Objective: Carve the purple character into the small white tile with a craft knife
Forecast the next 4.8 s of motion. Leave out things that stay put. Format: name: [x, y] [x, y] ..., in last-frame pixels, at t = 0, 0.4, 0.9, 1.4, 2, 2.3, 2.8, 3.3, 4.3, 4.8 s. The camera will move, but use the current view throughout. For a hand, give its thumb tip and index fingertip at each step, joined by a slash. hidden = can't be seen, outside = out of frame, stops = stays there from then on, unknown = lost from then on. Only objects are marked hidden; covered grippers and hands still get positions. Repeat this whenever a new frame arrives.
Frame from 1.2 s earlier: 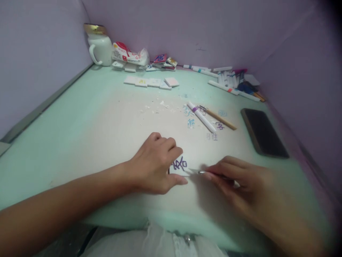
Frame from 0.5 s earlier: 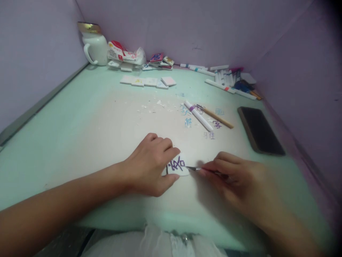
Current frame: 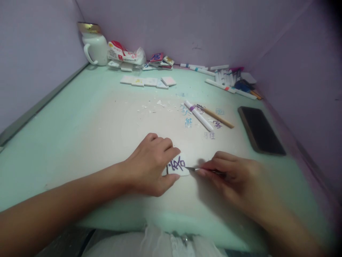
craft knife: [204, 170] [203, 171] [202, 170] [202, 171] [200, 171] [202, 173] [203, 172] [201, 171] [201, 172] [213, 158]
left hand: [177, 174]/[179, 157] [177, 173]/[179, 157] [178, 173]/[180, 158] [178, 173]/[180, 157] [178, 172]/[181, 157] [178, 173]/[182, 156] [179, 173]/[180, 155] [179, 172]/[179, 156] [178, 173]/[179, 159] [165, 162]/[184, 148]
right hand: [201, 170]/[198, 172] [199, 169]/[198, 173] [202, 167]/[202, 174] [199, 168]/[203, 176] [199, 170]/[200, 176] [199, 172]/[202, 178] [204, 170]/[200, 173] [202, 168]/[199, 172] [201, 170]/[201, 177] [212, 157]/[211, 162]

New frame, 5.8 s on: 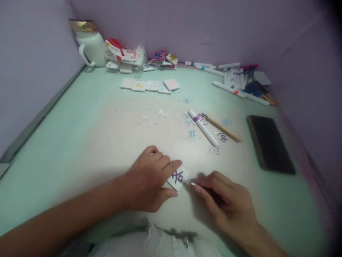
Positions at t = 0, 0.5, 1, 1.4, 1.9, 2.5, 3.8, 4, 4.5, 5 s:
small white tile with purple character: [177, 177] [178, 176] [171, 161] [171, 162] [171, 162] [171, 162] [172, 163] [172, 163] [171, 162] [170, 160]
craft knife: [201, 187] [199, 184] [197, 173] [196, 173] [195, 170] [191, 166] [194, 171] [194, 171] [194, 172] [202, 164]
left hand: [177, 191]/[181, 165] [173, 179]/[178, 163] [170, 167]/[171, 151] [171, 168]/[172, 153] [172, 169]/[173, 153] [172, 169]/[173, 154] [175, 171]/[174, 154] [174, 170]/[174, 153] [173, 170]/[174, 153] [175, 170]/[171, 149]
right hand: [198, 187]/[194, 187] [201, 183]/[196, 180] [196, 172]/[194, 170] [196, 175]/[191, 173] [197, 171]/[193, 170] [192, 163]/[194, 170] [193, 169]/[195, 174] [193, 169]/[196, 174] [192, 171]/[196, 174] [198, 163]/[199, 166]

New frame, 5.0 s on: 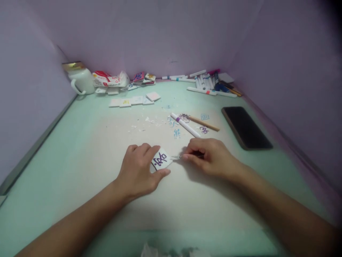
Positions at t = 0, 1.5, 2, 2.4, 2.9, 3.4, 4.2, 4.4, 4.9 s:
craft knife: [189, 156] [181, 159] [181, 156] [182, 158] stops

